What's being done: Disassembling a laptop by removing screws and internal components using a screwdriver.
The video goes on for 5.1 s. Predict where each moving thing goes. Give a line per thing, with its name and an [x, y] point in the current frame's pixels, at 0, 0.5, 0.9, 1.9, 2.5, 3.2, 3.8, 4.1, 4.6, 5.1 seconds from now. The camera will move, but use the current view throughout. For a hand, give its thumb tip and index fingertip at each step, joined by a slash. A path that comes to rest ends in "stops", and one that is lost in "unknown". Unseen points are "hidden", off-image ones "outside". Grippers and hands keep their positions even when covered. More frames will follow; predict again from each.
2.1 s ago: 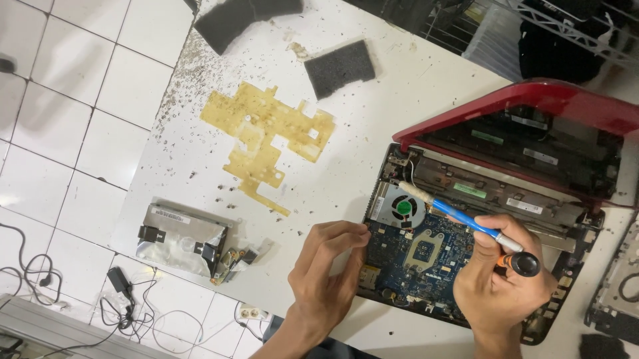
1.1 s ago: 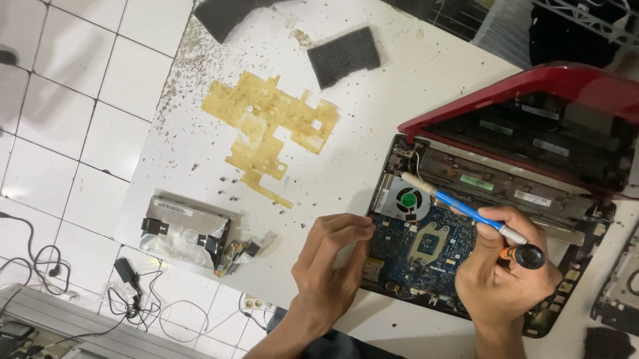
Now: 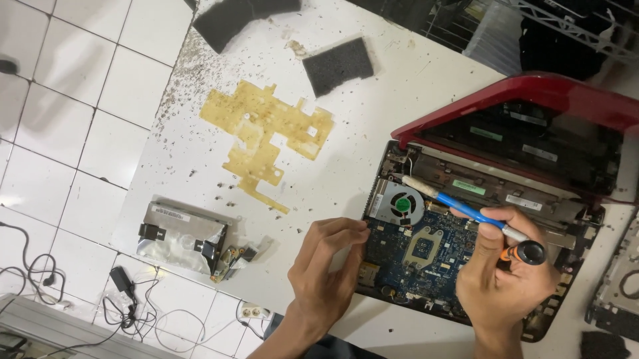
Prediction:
blue-handled craft knife: [465, 209] [470, 211] [469, 220] [392, 320] stops
orange and black screwdriver: [517, 253] [524, 258] [539, 263] [414, 342] [430, 334] [465, 318] [463, 317] [455, 302] [507, 239] [447, 175]
left hand: [361, 237]/[362, 239] [361, 237]/[363, 239] [360, 239]/[360, 241] [365, 248]/[362, 250] [366, 256]/[361, 252] [366, 262]/[353, 253] [369, 268]/[356, 260] [376, 275]/[353, 268] [386, 246]/[378, 226] [388, 241]/[389, 212]
right hand: [486, 224]/[485, 215] [492, 223]/[488, 219] [497, 230]/[492, 228] [418, 344]/[411, 322] [502, 353]/[479, 334] [424, 302]/[435, 289] [422, 304]/[428, 283] [411, 291]/[423, 278] [477, 232]/[480, 227] [437, 176]/[417, 175]

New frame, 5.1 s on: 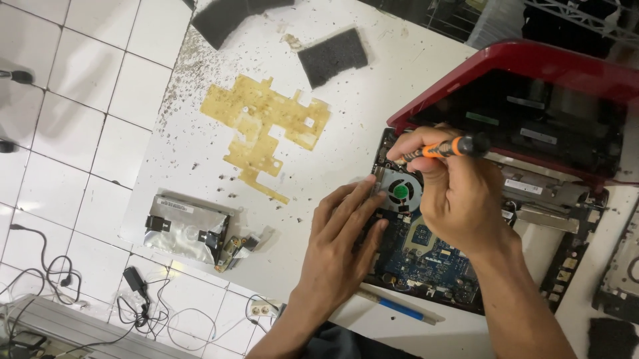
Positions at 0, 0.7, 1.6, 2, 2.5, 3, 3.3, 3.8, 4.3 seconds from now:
orange and black screwdriver: [437, 151] [409, 141] [427, 159] [391, 145] [391, 141] [379, 145] [381, 145] [386, 145] [386, 159]
left hand: [384, 221]/[384, 193] [384, 222]/[384, 191] [382, 191]/[377, 178] [371, 171]/[370, 159] [374, 170]/[373, 162] [370, 170]/[377, 163] [371, 171]/[375, 162] [370, 172]/[376, 163] [375, 175]/[376, 167]
right hand: [427, 152]/[409, 153] [414, 148]/[385, 150] [414, 170]/[397, 177] [383, 162]/[372, 159] [380, 161]/[373, 155] [372, 161]/[366, 158] [374, 164]/[369, 157] [377, 162]/[370, 158] [378, 176]/[370, 163]

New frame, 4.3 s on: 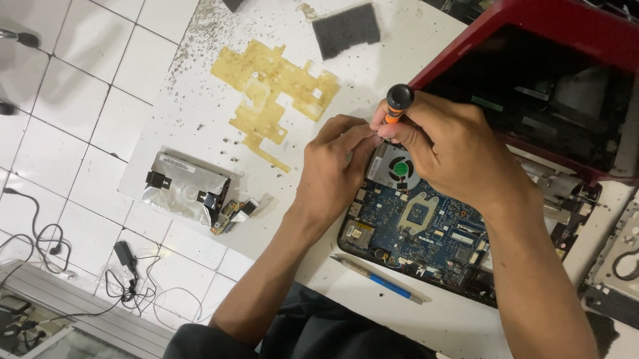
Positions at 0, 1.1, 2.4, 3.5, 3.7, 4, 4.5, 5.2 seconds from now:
orange and black screwdriver: [393, 115] [389, 126] [405, 147] [387, 150] [387, 150] [387, 150] [388, 150] hidden
left hand: [380, 139]/[381, 131] [374, 144]/[379, 132] [383, 150]/[388, 141] [374, 154]/[382, 146] [368, 155]/[383, 148] [367, 156]/[382, 150] [359, 157]/[382, 143] [368, 155]/[382, 146]
right hand: [384, 130]/[378, 120] [370, 139]/[378, 130] [424, 149]/[425, 153] [426, 136]/[412, 149] [421, 134]/[399, 143] [426, 137]/[404, 146] [430, 134]/[410, 147] [414, 132]/[414, 147]

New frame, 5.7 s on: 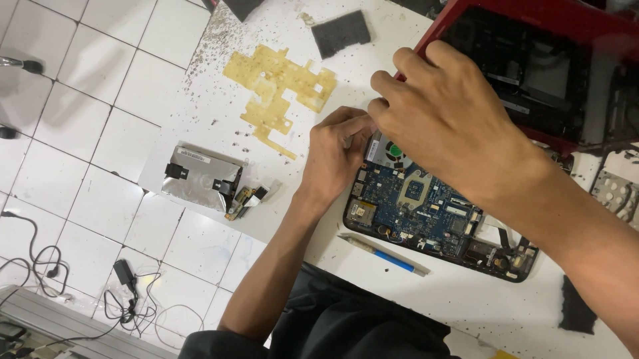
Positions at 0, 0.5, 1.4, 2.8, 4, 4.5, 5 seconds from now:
orange and black screwdriver: hidden hidden hidden [487, 140] [448, 156] [364, 138] [361, 116]
left hand: [365, 132]/[383, 123] [363, 133]/[382, 125] [365, 133]/[381, 129] [385, 120]/[392, 108] [391, 118]/[398, 107] [373, 107]/[384, 121] [383, 108]/[378, 113]
right hand: [404, 95]/[406, 123] [405, 96]/[402, 116] [404, 108]/[396, 117] [470, 147]/[493, 135] [456, 176]/[454, 154] [435, 198]/[434, 190] [423, 123]/[420, 131]

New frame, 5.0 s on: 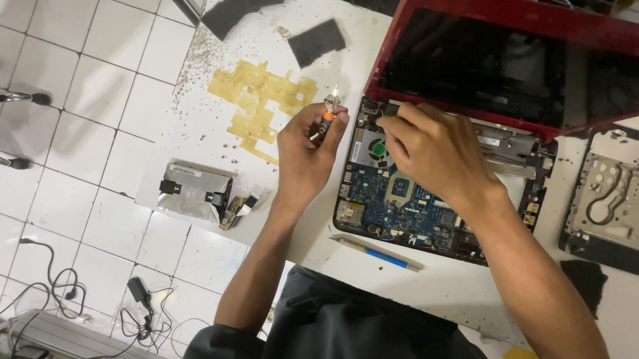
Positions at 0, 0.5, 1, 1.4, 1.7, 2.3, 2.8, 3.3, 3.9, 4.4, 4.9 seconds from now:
left hand: [343, 113]/[342, 117] [342, 111]/[343, 116] [347, 117]/[346, 121] [346, 117]/[347, 122] [347, 116]/[348, 121] [346, 116]/[348, 119] [346, 115]/[348, 118] [347, 116]/[348, 119] [346, 117]/[348, 118] [334, 104]/[347, 104] [313, 106]/[332, 91]
right hand: [388, 123]/[387, 130] [379, 118]/[378, 124] [386, 129]/[373, 129] [392, 133]/[369, 127] [395, 134]/[367, 126] [394, 129]/[364, 118] [391, 132]/[366, 117] [391, 126]/[370, 122] [389, 131]/[365, 122] [408, 128]/[383, 130] [373, 264]/[384, 247]

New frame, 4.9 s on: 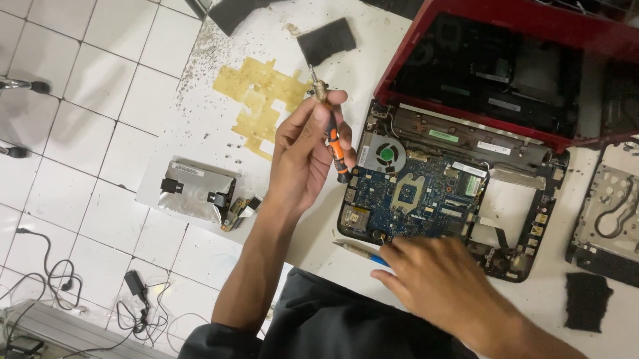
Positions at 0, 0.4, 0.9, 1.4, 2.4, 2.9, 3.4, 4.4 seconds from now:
blue-handled craft knife: [379, 260] [397, 266] [480, 137] [413, 109] [419, 122] [420, 133] [425, 136] [428, 132]
orange and black screwdriver: [332, 134] [328, 128] [316, 119] [312, 119] [317, 118] [320, 118] stops
left hand: [325, 114]/[345, 99] [327, 111]/[340, 114] [326, 104]/[330, 95] [323, 104]/[326, 96] [328, 106]/[332, 96] [331, 106]/[336, 104] stops
right hand: [378, 275]/[389, 257] [403, 276]/[406, 265] [474, 140]/[473, 137] [402, 111]/[410, 106] [417, 107]/[426, 123] [417, 119]/[435, 144] [419, 121]/[432, 142] [425, 117]/[435, 137]

